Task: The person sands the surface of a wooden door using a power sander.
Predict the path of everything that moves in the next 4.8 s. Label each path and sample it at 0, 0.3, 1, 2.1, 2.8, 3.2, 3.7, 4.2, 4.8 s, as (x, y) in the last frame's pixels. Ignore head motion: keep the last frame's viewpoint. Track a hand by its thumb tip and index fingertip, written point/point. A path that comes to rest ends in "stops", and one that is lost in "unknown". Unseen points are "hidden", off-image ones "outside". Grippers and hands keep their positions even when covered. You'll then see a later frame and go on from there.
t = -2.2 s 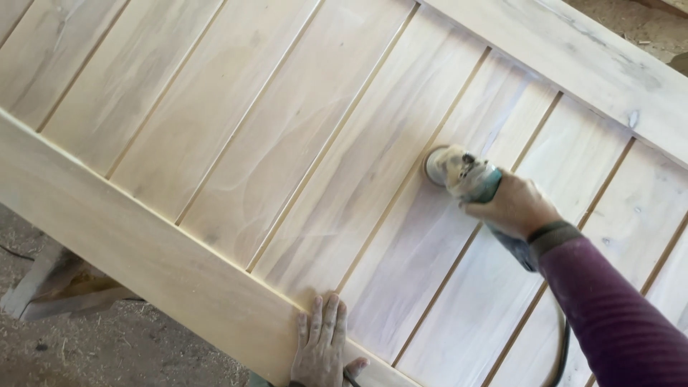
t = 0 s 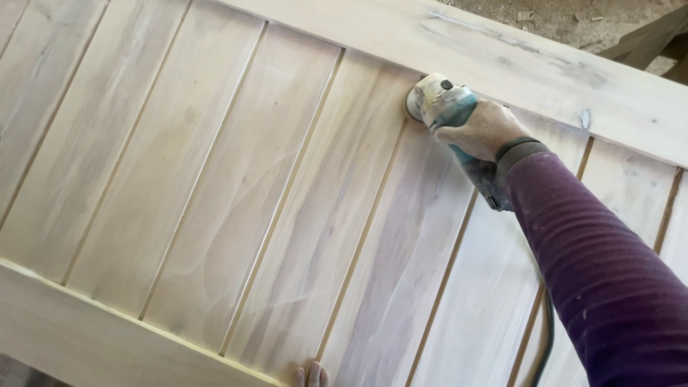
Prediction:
teal corded power sander: (459, 124) (430, 213) (427, 363) (435, 357) (407, 348) outside outside outside (577, 370)
right hand: (438, 138)/(460, 132) (416, 235)/(435, 210) (436, 382)/(434, 343) (437, 380)/(445, 342) (402, 375)/(414, 336) outside outside outside outside/(575, 359)

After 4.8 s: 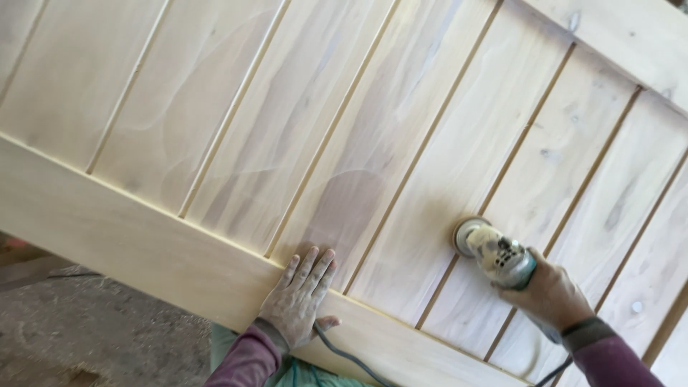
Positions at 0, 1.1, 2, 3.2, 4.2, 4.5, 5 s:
teal corded power sander: (514, 270) (522, 207) (443, 327) (425, 307) (435, 255) (433, 285) (496, 190)
left hand: (341, 323)/(332, 261) (339, 310)/(331, 255) (331, 321)/(307, 260) (339, 322)/(304, 263) (341, 317)/(309, 260) stops
right hand: (495, 287)/(515, 262) (501, 215)/(509, 196) (443, 347)/(446, 313) (427, 327)/(425, 289) (427, 277)/(434, 246) (437, 306)/(433, 270) (471, 207)/(484, 191)

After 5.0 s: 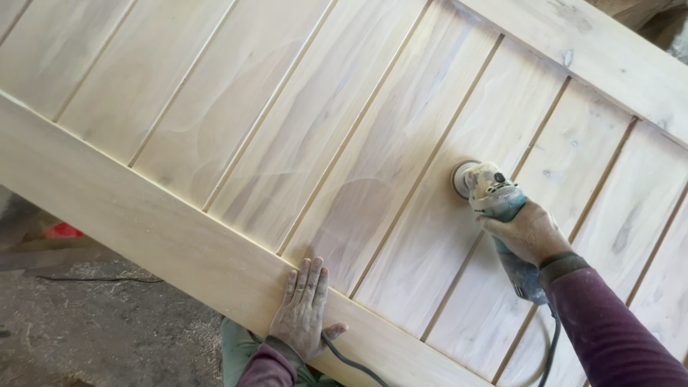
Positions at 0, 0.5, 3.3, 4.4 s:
teal corded power sander: (502, 213) (410, 305) (508, 222) (542, 108)
left hand: (349, 326)/(320, 267) (348, 329)/(318, 267) (345, 295)/(355, 272) (347, 275)/(356, 260)
right hand: (479, 227)/(490, 214) (416, 330)/(417, 298) (491, 230)/(498, 219) (518, 112)/(535, 116)

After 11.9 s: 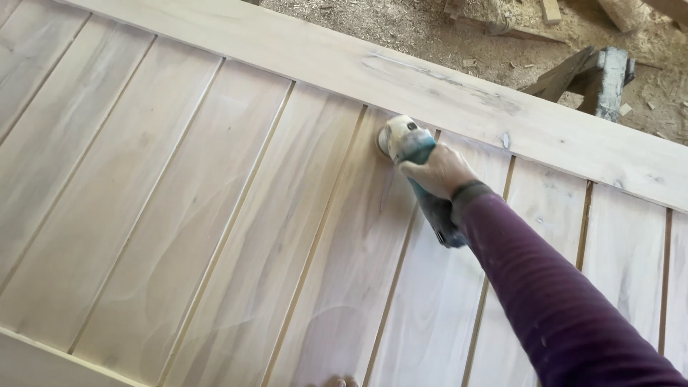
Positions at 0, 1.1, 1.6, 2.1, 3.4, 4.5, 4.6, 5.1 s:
teal corded power sander: (420, 163) (428, 277) (420, 246) (398, 219) (485, 182) outside outside (507, 350)
right hand: (402, 172)/(421, 169) (419, 300)/(427, 273) (409, 269)/(422, 242) (384, 239)/(396, 219) (468, 193)/(482, 185) outside outside (487, 367)/(489, 336)

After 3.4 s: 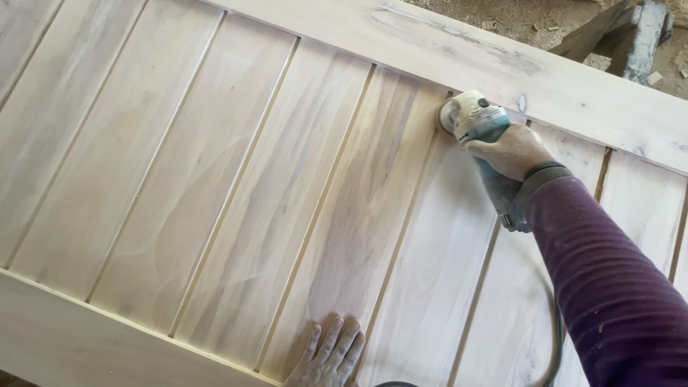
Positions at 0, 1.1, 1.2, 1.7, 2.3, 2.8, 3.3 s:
teal corded power sander: (487, 140) outside (428, 384) (495, 304) outside (461, 385) outside
left hand: (363, 379)/(359, 332) outside/(329, 371) outside/(345, 373) outside/(346, 370) outside/(334, 365) outside/(330, 362) outside/(326, 359)
right hand: (468, 150)/(484, 143) outside/(434, 386) outside/(436, 365) (475, 318)/(479, 291) outside outside/(460, 367) outside

